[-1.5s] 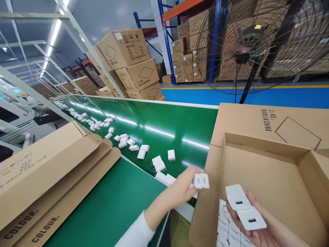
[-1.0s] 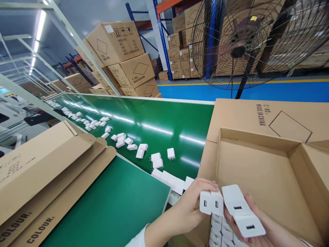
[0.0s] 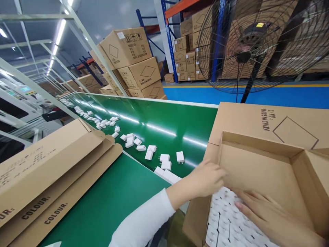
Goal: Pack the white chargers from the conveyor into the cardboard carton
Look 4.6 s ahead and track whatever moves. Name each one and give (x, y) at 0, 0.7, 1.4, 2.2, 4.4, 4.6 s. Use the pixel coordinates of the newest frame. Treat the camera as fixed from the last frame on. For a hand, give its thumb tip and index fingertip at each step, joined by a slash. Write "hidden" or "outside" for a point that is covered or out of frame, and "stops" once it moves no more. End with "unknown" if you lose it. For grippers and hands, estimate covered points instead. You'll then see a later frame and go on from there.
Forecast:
pair of white chargers: hidden (172, 163) (157, 155) (205, 188) hidden hidden
pair of white chargers: hidden hidden hidden hidden (162, 159) (169, 172)
white charger: hidden hidden hidden (159, 153) hidden (170, 167)
left hand: (219, 178)/(225, 181) (172, 169)/(176, 164) (155, 165)/(154, 155) (198, 170)/(209, 177) (161, 164)/(165, 160) (169, 172)/(173, 167)
right hand: (243, 209)/(232, 192) (185, 157)/(184, 155) (168, 162)/(169, 158) (234, 185)/(219, 187) unknown

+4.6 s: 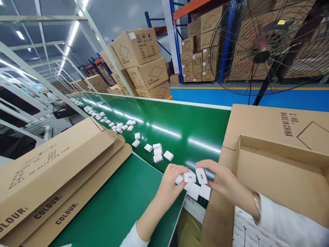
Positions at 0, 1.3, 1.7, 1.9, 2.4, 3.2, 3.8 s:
pair of white chargers: hidden hidden hidden (204, 188) (200, 166) (203, 158) (260, 193)
pair of white chargers: hidden hidden hidden hidden hidden (204, 187) (201, 174)
left hand: (186, 177)/(190, 172) (227, 197)/(234, 198) (195, 189)/(195, 180) (193, 177)/(194, 167) (191, 185)/(189, 174) (197, 193)/(197, 184) (201, 180)/(197, 177)

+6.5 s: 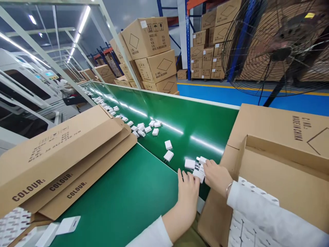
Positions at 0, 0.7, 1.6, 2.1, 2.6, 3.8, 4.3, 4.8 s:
pair of white chargers: (203, 165) hidden hidden (324, 227) hidden hidden hidden hidden
pair of white chargers: (198, 176) (214, 182) (304, 209) hidden hidden hidden hidden hidden
white charger: (190, 164) (190, 164) (190, 164) (190, 164) (201, 175) outside hidden hidden
left hand: (192, 180)/(193, 179) (213, 188)/(219, 180) (321, 240)/(304, 198) (316, 218)/(296, 212) (207, 180)/(211, 174) outside (228, 181)/(225, 181) (184, 159)/(180, 155)

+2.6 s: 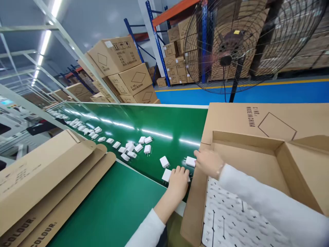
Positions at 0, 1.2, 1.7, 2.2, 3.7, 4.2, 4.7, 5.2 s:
white charger: (187, 178) (287, 191) hidden hidden hidden hidden hidden hidden
pair of white chargers: hidden hidden hidden (160, 165) (183, 171) (187, 172) (218, 160) hidden
pair of white chargers: hidden hidden hidden (177, 166) (210, 177) (207, 176) (229, 163) hidden
left hand: (184, 182)/(187, 175) (306, 206)/(296, 185) (197, 179)/(196, 179) (160, 167)/(157, 164) (188, 174)/(192, 161) (193, 178)/(194, 163) (210, 165)/(213, 157) unknown

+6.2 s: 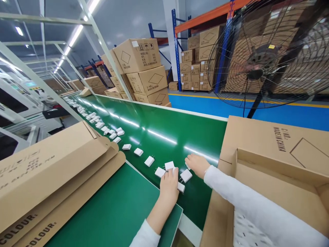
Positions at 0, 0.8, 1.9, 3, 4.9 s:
pair of white chargers: (188, 165) (274, 202) outside hidden hidden
pair of white chargers: (180, 185) (198, 186) (320, 209) hidden hidden
white charger: hidden (165, 178) (165, 178) (173, 186) hidden
left hand: (173, 190)/(177, 169) (198, 196)/(199, 184) outside/(304, 185) (208, 203)/(216, 201) (271, 190)/(274, 190)
right hand: (188, 168)/(187, 165) (279, 195)/(266, 195) outside (286, 207)/(276, 199) outside/(317, 219)

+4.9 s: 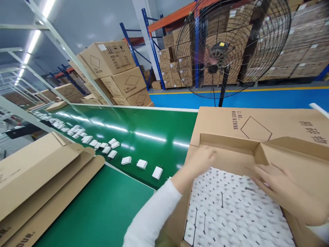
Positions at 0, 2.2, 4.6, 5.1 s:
shallow open cardboard carton: (232, 192) (232, 192) hidden (219, 181)
left hand: (212, 158)/(217, 158) (167, 152)/(169, 151) unknown
right hand: (245, 175)/(241, 171) (189, 167)/(184, 170) unknown

